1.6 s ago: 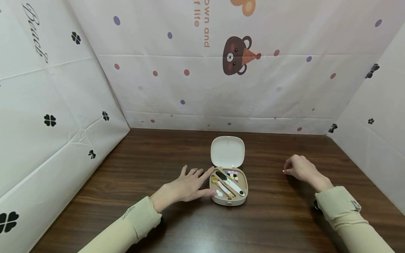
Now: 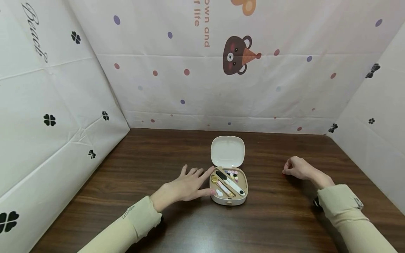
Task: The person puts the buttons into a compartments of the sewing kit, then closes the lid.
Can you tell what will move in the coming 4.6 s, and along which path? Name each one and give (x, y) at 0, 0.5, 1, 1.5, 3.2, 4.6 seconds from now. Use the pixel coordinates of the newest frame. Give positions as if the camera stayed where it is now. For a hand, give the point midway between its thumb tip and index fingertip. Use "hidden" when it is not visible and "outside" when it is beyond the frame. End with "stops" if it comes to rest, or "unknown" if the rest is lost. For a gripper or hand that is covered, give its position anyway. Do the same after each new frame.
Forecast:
small white button: (283, 171) (272, 169) (258, 171) (246, 173) (238, 173) (239, 176)
right hand: (288, 174) (276, 172) (262, 174) (250, 176) (241, 176) (253, 171)

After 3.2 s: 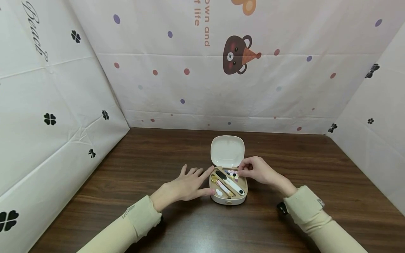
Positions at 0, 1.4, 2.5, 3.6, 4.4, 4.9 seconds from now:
small dark red button: hidden hidden (283, 175) (280, 176) (266, 174) (258, 173)
right hand: (241, 175) (252, 170) (286, 177) (284, 178) (269, 175) (261, 175)

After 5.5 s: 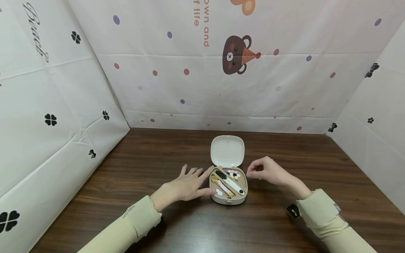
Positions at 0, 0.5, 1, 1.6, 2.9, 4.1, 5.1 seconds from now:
small dark red button: (247, 175) (240, 176) (240, 178) (239, 179) (239, 179) hidden hidden
white sewing kit lid: (228, 151) (228, 151) (228, 151) (228, 151) (228, 150) (229, 167) (229, 176)
right hand: (249, 177) (243, 180) (242, 180) (256, 142) (247, 142) (240, 168) (237, 179)

